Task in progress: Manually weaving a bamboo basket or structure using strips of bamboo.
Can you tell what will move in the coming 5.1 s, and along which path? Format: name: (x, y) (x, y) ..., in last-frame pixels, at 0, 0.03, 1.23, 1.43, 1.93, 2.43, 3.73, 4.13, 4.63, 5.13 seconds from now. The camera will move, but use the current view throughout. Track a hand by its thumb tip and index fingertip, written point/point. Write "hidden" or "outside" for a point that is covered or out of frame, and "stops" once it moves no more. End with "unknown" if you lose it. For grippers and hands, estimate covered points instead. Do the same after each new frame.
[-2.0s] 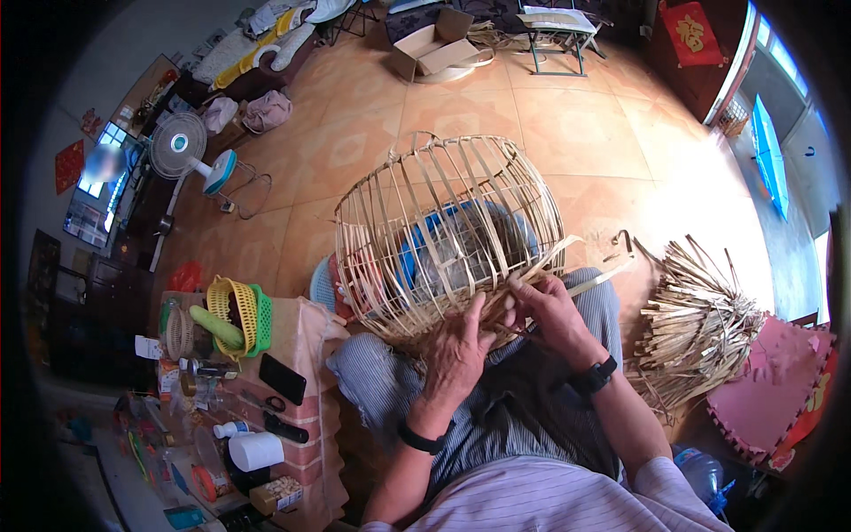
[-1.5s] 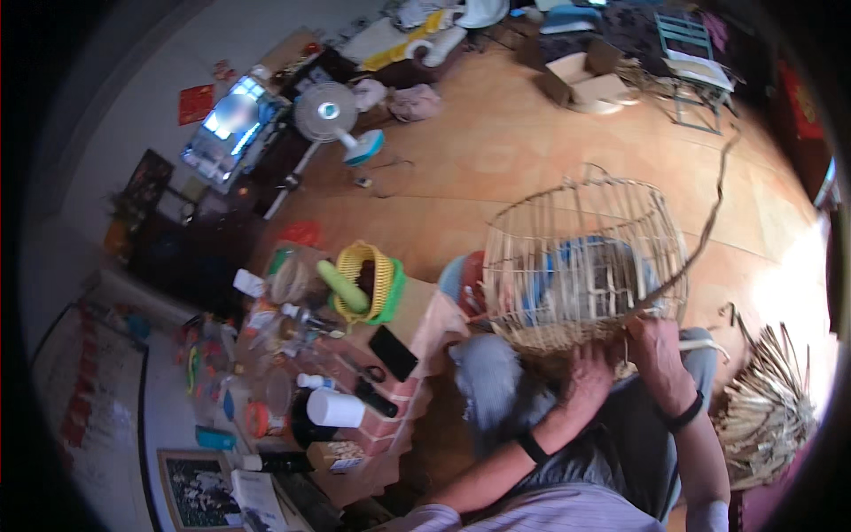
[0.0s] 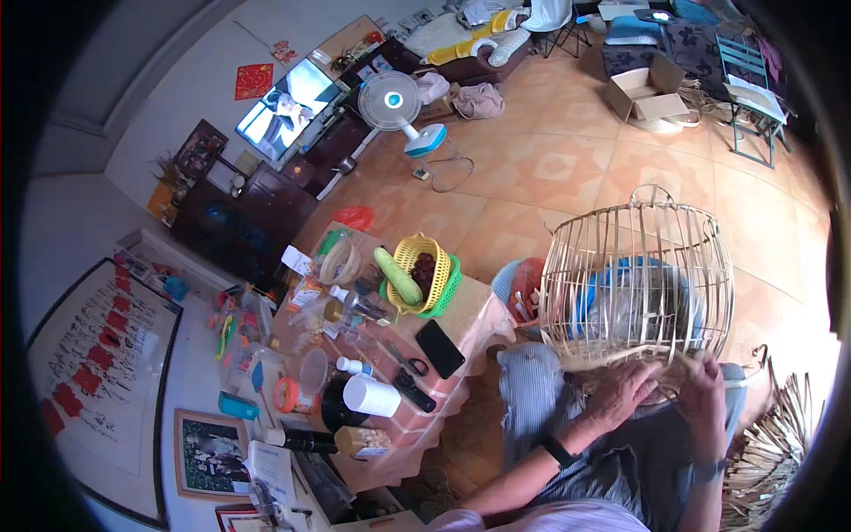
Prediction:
brownish bamboo strip: (645, 350) (644, 347) (630, 328) (623, 335) (623, 332) (628, 334) (669, 369) (670, 397) (692, 390) (712, 405)
pale bamboo strip: (734, 384) (734, 384) (734, 384) (734, 384) (734, 384) (734, 384) (658, 417) (664, 428) (668, 433) (646, 413)
left hand: (652, 383)/(658, 362) (652, 384)/(658, 364) (637, 358)/(634, 351) (626, 362)/(621, 357) (633, 362)/(626, 359) (634, 360)/(627, 358) (634, 364)/(627, 362) (634, 363)/(626, 361) (634, 368)/(627, 364) (623, 369)/(628, 354)
right hand: (690, 361)/(697, 354) (682, 372)/(690, 365) (663, 344)/(662, 354) (647, 352)/(646, 360) (649, 370)/(646, 371) (664, 357)/(652, 371) (691, 403)/(676, 420) (723, 403)/(708, 417) (734, 407)/(720, 416) (653, 384)/(658, 369)

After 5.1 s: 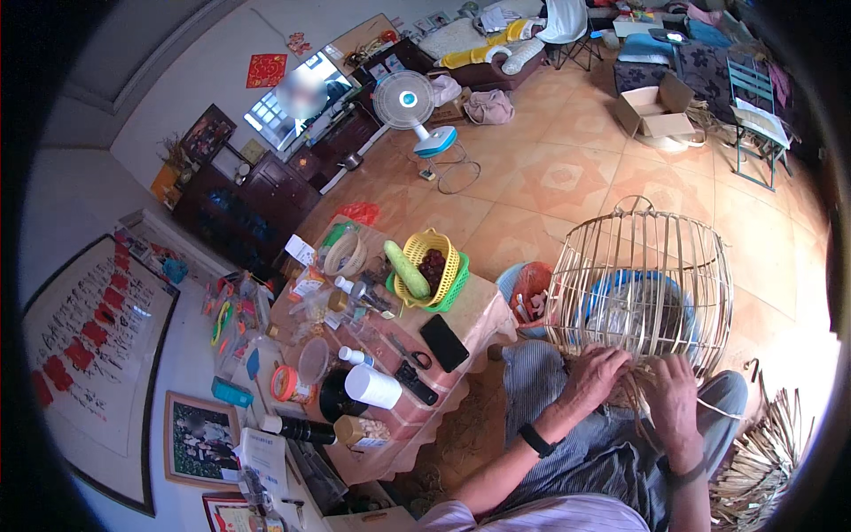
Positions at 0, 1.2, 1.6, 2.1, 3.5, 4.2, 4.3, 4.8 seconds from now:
brownish bamboo strip: (705, 404) (674, 387) (683, 386) (692, 390) (710, 421) (692, 408) stops
pale bamboo strip: (641, 412) (660, 426) (666, 427) (642, 393) (657, 388) (653, 384) (665, 382) (659, 380)
right hand: (649, 383)/(655, 369) (698, 398)/(701, 400) (730, 396)/(736, 389) (637, 422)/(643, 418) (653, 401)/(663, 393) (642, 431)/(640, 431) (666, 419)/(655, 428) (653, 413)/(636, 416)

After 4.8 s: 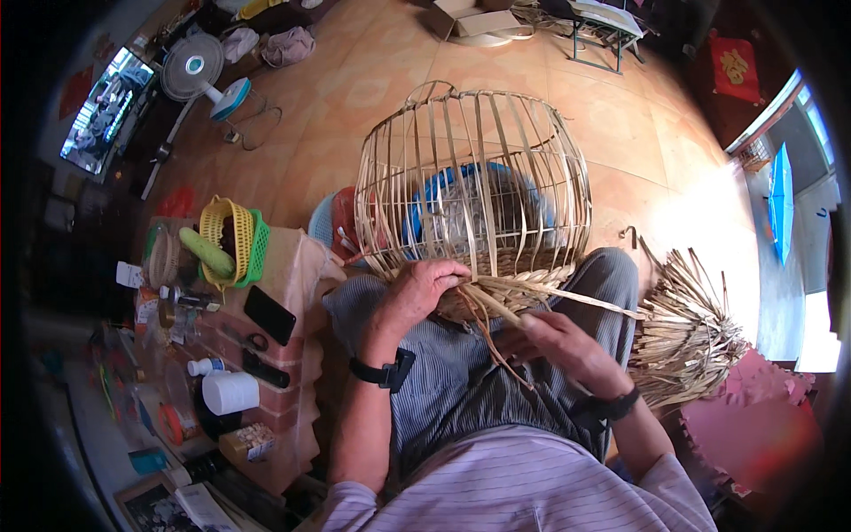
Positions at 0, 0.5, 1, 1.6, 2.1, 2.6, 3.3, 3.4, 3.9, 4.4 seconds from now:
bamboo basket frame: (473, 201) (479, 197) (488, 193) (491, 197) (476, 198) (470, 195) (463, 195) stops
pale bamboo strip: (503, 309) (502, 306) (505, 289) (531, 171) (453, 162) (466, 171) (440, 181) (438, 182) (432, 192) (454, 214)
left hand: (457, 279)/(464, 272) (457, 291)/(473, 266) (477, 297)/(483, 271) (473, 276)/(464, 271) (473, 276)/(471, 270) (481, 273)/(477, 278) (484, 284)/(482, 277) (486, 285)/(482, 278) (488, 278)/(481, 275) (489, 270)/(484, 269)
right hand: (525, 323)/(505, 329) (511, 319)/(504, 335) (512, 294)/(493, 311) (506, 275)/(517, 259) (481, 258)/(487, 247) (500, 262)/(504, 253) (502, 265)/(502, 249) (499, 265)/(499, 255) (499, 272)/(510, 264) (517, 285)/(525, 290)

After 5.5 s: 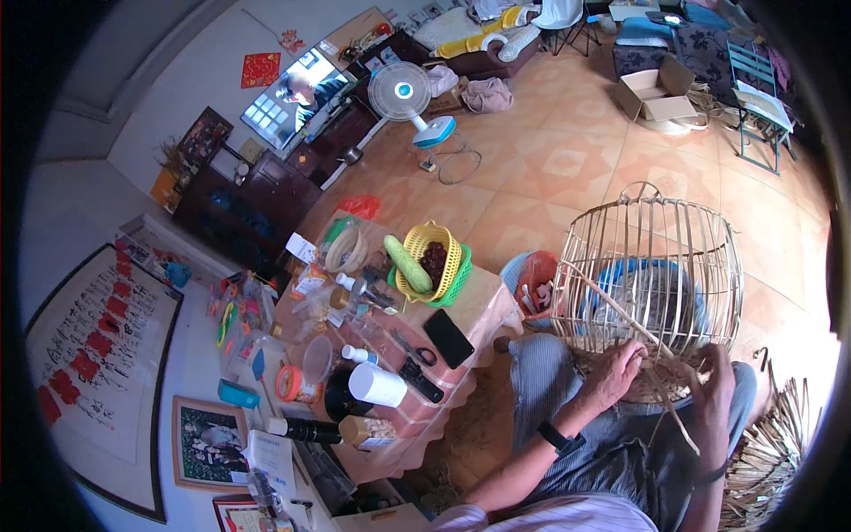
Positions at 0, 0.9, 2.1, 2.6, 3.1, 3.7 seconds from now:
bamboo basket frame: (646, 291) (660, 296) (663, 294) (662, 294) (664, 295) (652, 290)
brownish bamboo strip: (675, 415) (661, 396) (698, 366) (741, 361) (748, 305) (737, 301)
pale bamboo strip: (632, 323) (668, 364) (748, 378) stops
left hand: (638, 359)/(641, 351) (599, 351)/(618, 342) (641, 383)/(655, 359) (646, 372)/(650, 357) (647, 369)/(651, 351) (643, 373)/(658, 355)
right hand: (684, 372)/(701, 357) (686, 412)/(681, 422) (730, 364)/(713, 382) (681, 384)/(684, 377) (676, 336)/(676, 343) (674, 333)/(677, 338)

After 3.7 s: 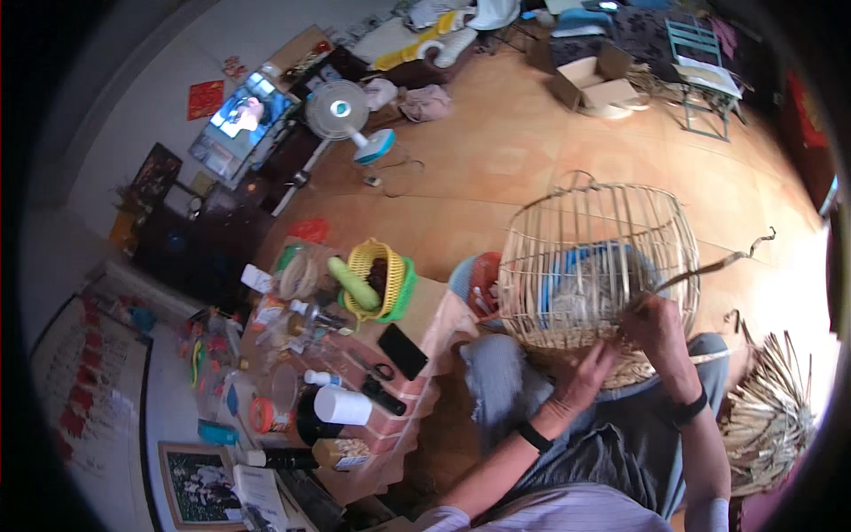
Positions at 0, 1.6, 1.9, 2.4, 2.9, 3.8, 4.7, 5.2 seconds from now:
brownish bamboo strip: (691, 274) (653, 354) (684, 329) (656, 374) (646, 375) (641, 374) (621, 385) (565, 311)
left hand: (602, 360)/(614, 340) (614, 367)/(610, 360) (613, 360)/(614, 344) (602, 370)/(609, 344) (609, 361)/(609, 349) (609, 355)/(612, 341) (615, 342)/(607, 339) (622, 331)/(610, 335)
right hand: (628, 315)/(632, 319) (628, 338)/(633, 334) (630, 322)/(628, 322) (624, 328)/(621, 322) (622, 338)/(619, 333) (641, 314)/(626, 332) (633, 340)/(634, 339) (632, 341)/(642, 336)

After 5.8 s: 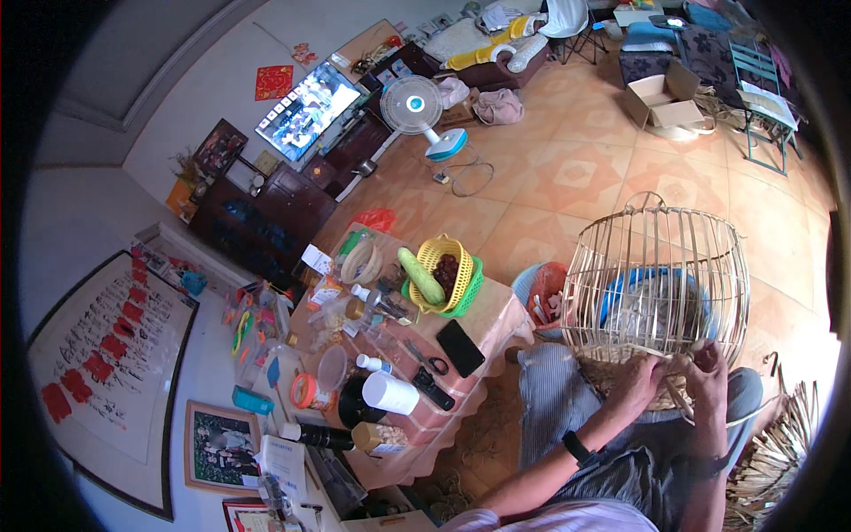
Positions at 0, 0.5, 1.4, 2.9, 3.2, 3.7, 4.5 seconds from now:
brownish bamboo strip: (641, 350) (641, 350) (675, 378) (707, 396) stops
pale bamboo strip: (742, 420) (742, 420) (677, 414) (686, 431) stops
right hand: (684, 361)/(695, 351) (690, 374)/(685, 380) (700, 399)/(695, 409) (757, 398)/(747, 407) stops

